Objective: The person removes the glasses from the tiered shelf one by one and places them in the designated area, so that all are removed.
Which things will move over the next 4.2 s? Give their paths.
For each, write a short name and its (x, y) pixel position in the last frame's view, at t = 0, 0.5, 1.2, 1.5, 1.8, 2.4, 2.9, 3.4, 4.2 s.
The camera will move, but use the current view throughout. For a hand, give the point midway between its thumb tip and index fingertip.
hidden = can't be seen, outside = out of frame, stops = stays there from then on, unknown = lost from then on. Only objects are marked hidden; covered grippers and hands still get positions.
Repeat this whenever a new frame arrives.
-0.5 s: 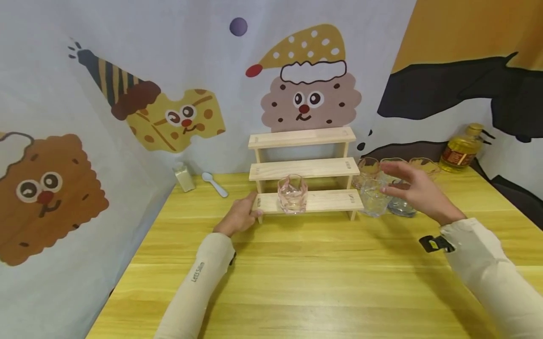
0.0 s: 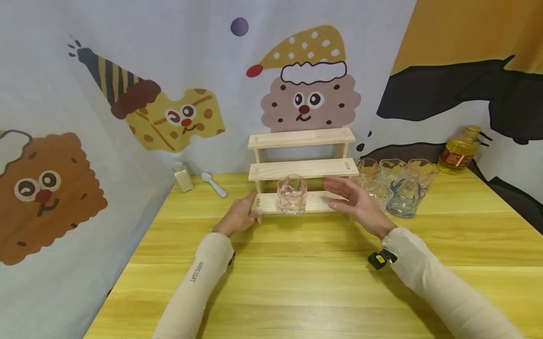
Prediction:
pink drinking glass: (292, 194) (291, 194) (293, 195) (305, 195) (327, 196) (376, 183) (416, 176) (446, 181) (437, 198)
right hand: (331, 190) (297, 187) (295, 187) (308, 187) (330, 187) (381, 174) (424, 166) (460, 166) (444, 188)

